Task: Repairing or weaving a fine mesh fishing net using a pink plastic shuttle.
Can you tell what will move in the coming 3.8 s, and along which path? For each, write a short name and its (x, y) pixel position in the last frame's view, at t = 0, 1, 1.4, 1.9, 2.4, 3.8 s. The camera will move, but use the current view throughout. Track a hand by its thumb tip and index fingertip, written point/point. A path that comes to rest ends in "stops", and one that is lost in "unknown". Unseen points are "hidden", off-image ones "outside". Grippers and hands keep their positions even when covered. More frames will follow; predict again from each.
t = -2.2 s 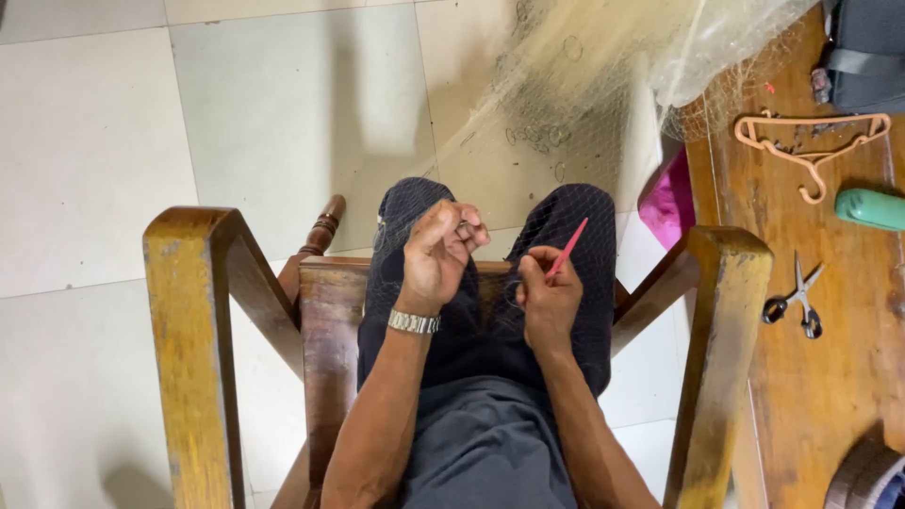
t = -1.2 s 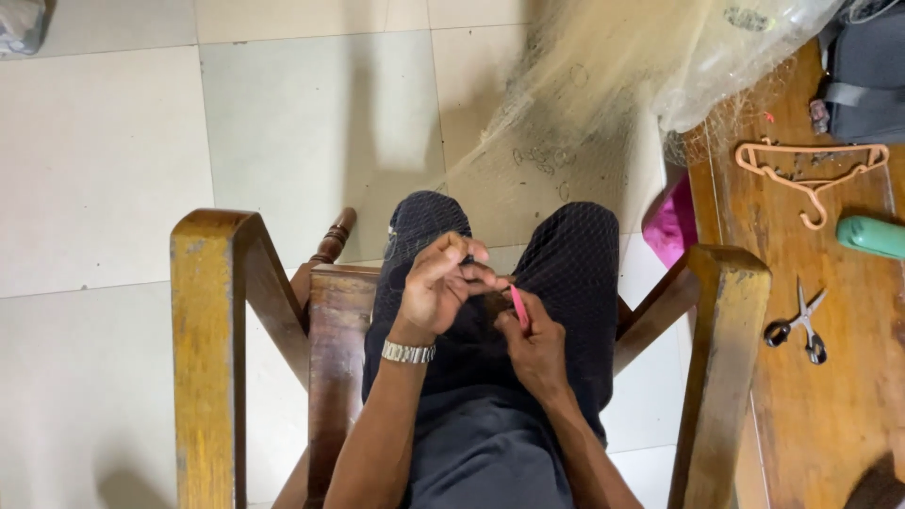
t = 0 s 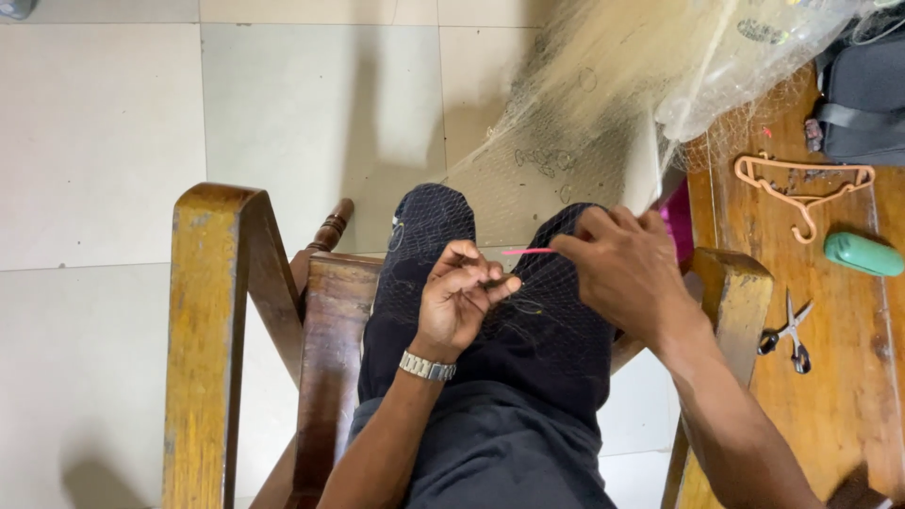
pink plastic netting shuttle: (544, 250) (432, 408) (368, 477) (264, 468) (245, 418) (531, 273)
left hand: (478, 270)/(473, 255) (491, 274)/(483, 271) (477, 273)/(473, 269) (493, 286)/(475, 272) (486, 281)/(462, 271) (499, 282)/(474, 270)
right hand: (577, 245)/(554, 248) (431, 353)/(427, 350) (405, 425)/(389, 445) (306, 424)/(308, 437) (283, 394)/(290, 395) (557, 280)/(550, 266)

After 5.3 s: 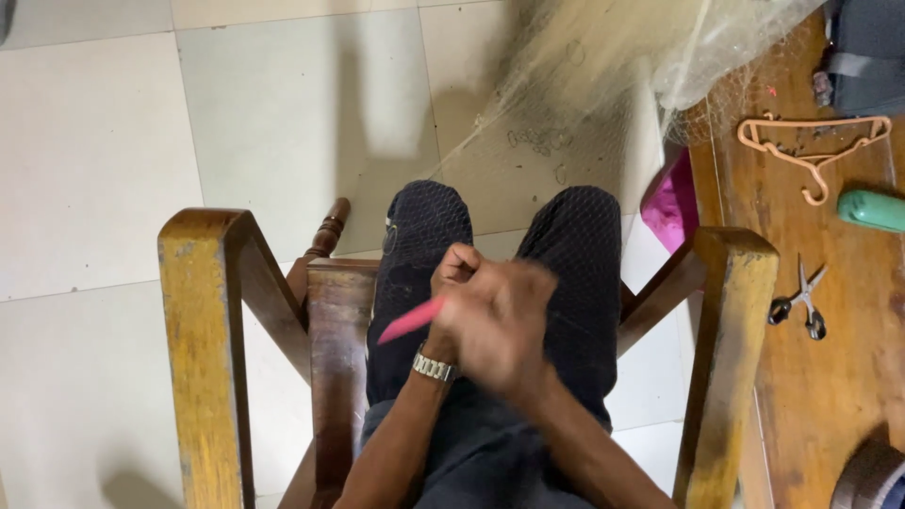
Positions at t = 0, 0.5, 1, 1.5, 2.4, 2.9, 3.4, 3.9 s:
pink plastic netting shuttle: (420, 315) (345, 399) (252, 503) (535, 238) (478, 281) (437, 426) (490, 430) hidden
fine mesh fishing net: (571, 106) (569, 114) (565, 101) (565, 94) (581, 93) (589, 105) (593, 106) (606, 106)
left hand: (486, 272)/(467, 272) (488, 306)/(464, 295) (466, 295)/(459, 293) (469, 277)/(472, 285) (476, 272)/(479, 277) (467, 270)/(474, 279) (489, 275)/(486, 254) (498, 275)/(503, 275)
right hand: (436, 317)/(436, 314) outside outside/(282, 478) (563, 227)/(545, 231) (503, 281)/(491, 261) (425, 449)/(425, 455) outside (456, 508)/(439, 508)

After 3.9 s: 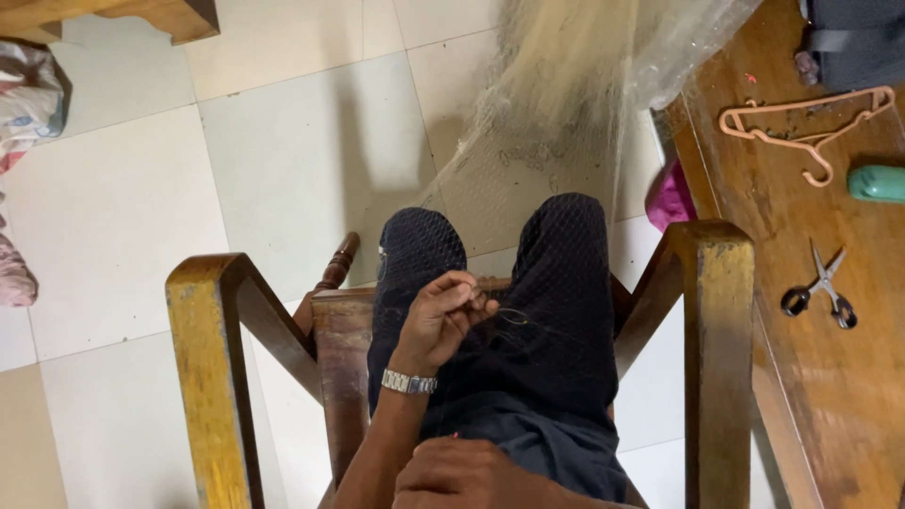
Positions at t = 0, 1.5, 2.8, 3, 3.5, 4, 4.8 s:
pink plastic netting shuttle: hidden (498, 273) (349, 439) (341, 465) (354, 455) (355, 465) (248, 449)
fine mesh fishing net: (549, 119) (514, 126) (521, 129) (516, 129) (516, 129) (521, 127) (510, 129)
left hand: (470, 288)/(474, 287) (450, 306)/(442, 287) (451, 300)/(443, 297) (452, 298)/(444, 295) (461, 276)/(436, 297) (452, 294)/(439, 293) (448, 310)/(426, 304)
right hand: (405, 508)/outside (537, 261)/(524, 266) (382, 406)/(370, 416) (373, 433)/(363, 443) (389, 427)/(382, 438) (391, 436)/(384, 447) (301, 416)/(290, 433)

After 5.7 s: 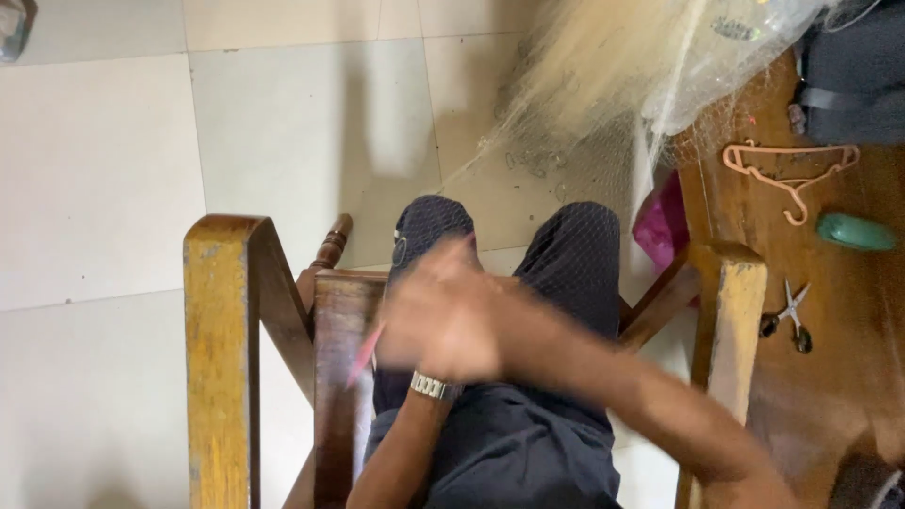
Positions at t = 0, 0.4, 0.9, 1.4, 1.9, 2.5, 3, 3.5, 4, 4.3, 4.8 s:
pink plastic netting shuttle: (368, 346) (526, 271) (515, 276) (444, 287) (459, 457) hidden hidden hidden (291, 486) (410, 271) (532, 301)
fine mesh fishing net: (571, 124) (565, 126) (569, 127) (571, 126) (574, 127) (571, 132) (567, 132) (568, 134) (579, 131) (578, 127) (592, 129)
left hand: (419, 290)/(425, 280) (499, 292)/(471, 281) (506, 293)/(479, 280) (505, 293)/(480, 281) (505, 299)/(481, 289) (487, 323)/(466, 307) (467, 316)/(454, 310) (477, 317)/(462, 313) (489, 323)/(467, 315) (472, 286)/(467, 293) (475, 284)/(475, 298)
right hand: (440, 300)/(450, 258) (558, 261)/(545, 266) (536, 270)/(526, 268) (468, 293)/(473, 292) (433, 485)/(426, 476) outside outside outside (359, 454)/(347, 466) (452, 298)/(443, 287) (552, 304)/(549, 301)

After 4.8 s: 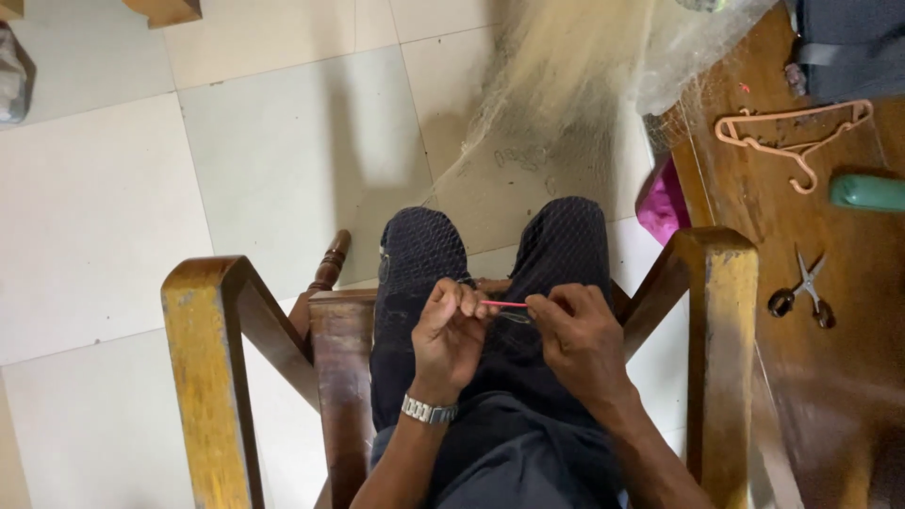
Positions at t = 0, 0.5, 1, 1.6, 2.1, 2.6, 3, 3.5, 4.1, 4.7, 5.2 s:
pink plastic netting shuttle: (509, 304) (498, 290) (464, 276) (549, 298) (454, 384) outside (316, 404) (510, 310) (495, 292) (476, 264) (477, 241)
left hand: (450, 293)/(453, 307) (464, 290)/(464, 301) (469, 290)/(465, 299) (477, 294)/(466, 299) (453, 311)/(444, 317) (467, 344)/(449, 324) (456, 306)/(454, 314) (447, 289)/(459, 305) (471, 288)/(474, 304) stops
right hand: (530, 306)/(527, 302) (519, 302)/(512, 289) (478, 283)/(473, 274) (546, 314)/(544, 311) outside (337, 502)/(338, 493) (386, 366)/(364, 370) (538, 315)/(527, 305) (519, 309)/(508, 288) (490, 289)/(479, 272) (494, 251)/(489, 258)

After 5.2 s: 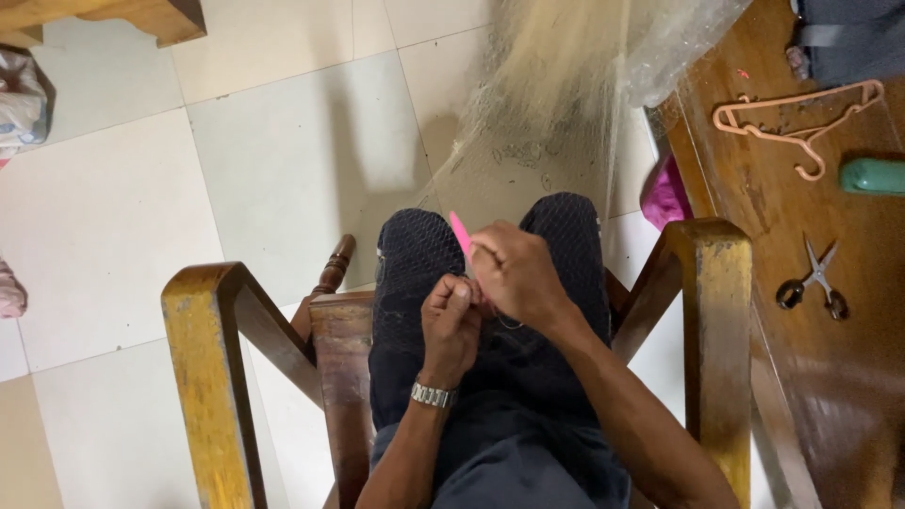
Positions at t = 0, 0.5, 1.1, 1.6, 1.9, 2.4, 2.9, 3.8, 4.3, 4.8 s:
pink plastic netting shuttle: (464, 240) (590, 214) (480, 462) (413, 498) (383, 500) (244, 469) (494, 294) (450, 303) (387, 474) (437, 434)
fine mesh fishing net: (546, 119) (547, 116) (558, 121) (537, 125) (528, 123) (534, 119) (532, 115) (538, 120) stops
left hand: (465, 284)/(467, 298) (476, 291)/(465, 293) (474, 311)/(465, 316) (460, 327)/(449, 328) (457, 334)/(445, 334) (447, 322)/(445, 324) (437, 299)/(448, 310) (450, 301)/(451, 312) (446, 294)/(451, 307) (437, 301)/(446, 310)
right hand: (480, 250)/(476, 257) (599, 202)/(592, 200) (485, 458)/(467, 459) (431, 494)/(410, 488) outside/(381, 506) (315, 431)/(291, 443) (525, 279)/(510, 284) (475, 301)/(462, 286) (400, 424)/(399, 437) outside/(383, 507)

